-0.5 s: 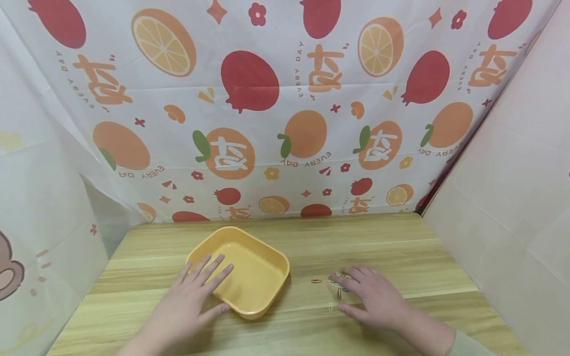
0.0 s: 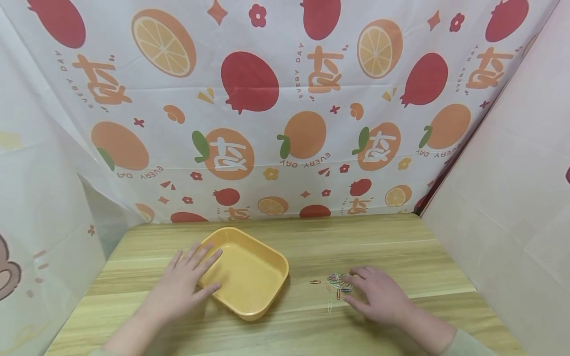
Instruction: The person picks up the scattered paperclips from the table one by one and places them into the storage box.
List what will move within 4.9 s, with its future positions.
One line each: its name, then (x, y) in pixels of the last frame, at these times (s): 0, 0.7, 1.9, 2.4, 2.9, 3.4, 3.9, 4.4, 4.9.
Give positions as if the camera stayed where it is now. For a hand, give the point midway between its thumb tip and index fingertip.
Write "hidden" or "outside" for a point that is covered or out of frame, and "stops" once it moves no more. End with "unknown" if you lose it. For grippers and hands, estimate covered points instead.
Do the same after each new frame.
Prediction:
left hand: (205, 269) (198, 253) stops
right hand: (328, 290) (339, 281) (339, 290) (338, 288) (338, 290) (342, 290) stops

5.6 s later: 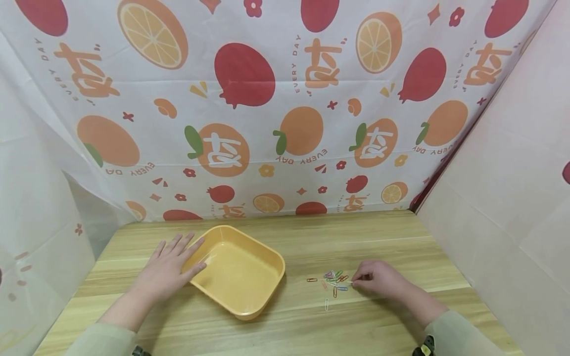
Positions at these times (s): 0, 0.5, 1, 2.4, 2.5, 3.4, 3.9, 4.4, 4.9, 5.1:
white paperclip: (348, 283) (345, 274) (326, 260) (264, 250) (260, 253) (233, 284) (235, 290) stops
right hand: (338, 287) (333, 277) (314, 263) (252, 254) (248, 256) (219, 282) (224, 289) (225, 288) (223, 281) (225, 274)

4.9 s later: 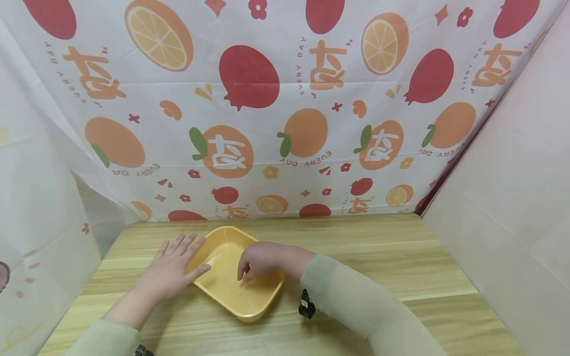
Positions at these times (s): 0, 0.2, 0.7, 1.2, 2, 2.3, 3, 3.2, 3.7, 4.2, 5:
right hand: (226, 283) (228, 276) (244, 263) (277, 259) (326, 273) (328, 274) (327, 277) (327, 277) (328, 277) (327, 277) (326, 270)

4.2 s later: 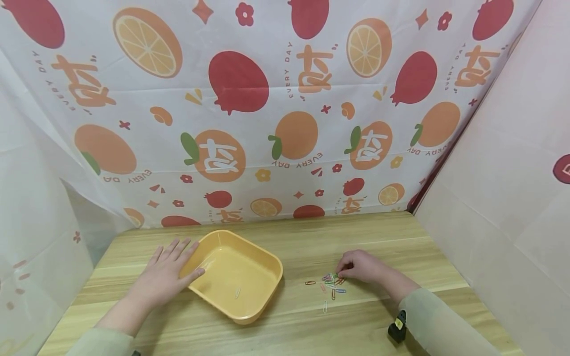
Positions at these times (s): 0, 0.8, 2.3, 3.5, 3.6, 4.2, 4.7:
green paperclip: (336, 275) (334, 270) (284, 257) (236, 277) (235, 280) (230, 292) (229, 296)
right hand: (322, 277) (321, 270) (270, 258) (224, 277) (222, 280) (217, 292) (216, 296)

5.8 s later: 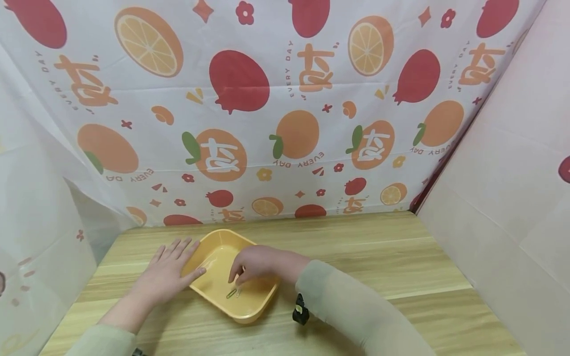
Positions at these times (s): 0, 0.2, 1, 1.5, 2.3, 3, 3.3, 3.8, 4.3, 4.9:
right hand: (218, 286) (221, 280) (267, 266) (301, 273) (314, 278) (315, 278) (316, 278) (319, 276) stops

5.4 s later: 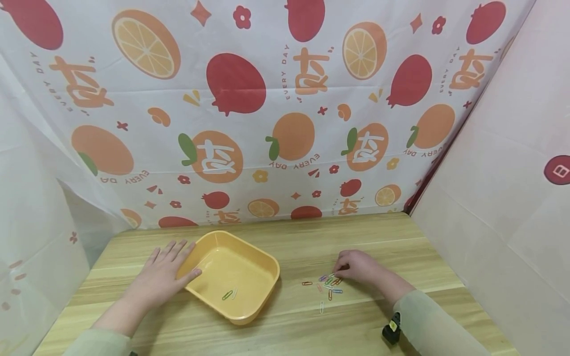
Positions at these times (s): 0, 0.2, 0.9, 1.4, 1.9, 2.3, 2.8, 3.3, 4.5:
pale white paperclip: (332, 274) (332, 273) (328, 266) (321, 259) (292, 256) (265, 259) (245, 267) (239, 282) (238, 293)
right hand: (319, 277) (319, 276) (316, 268) (307, 260) (279, 256) (250, 260) (230, 268) (223, 283) (224, 295)

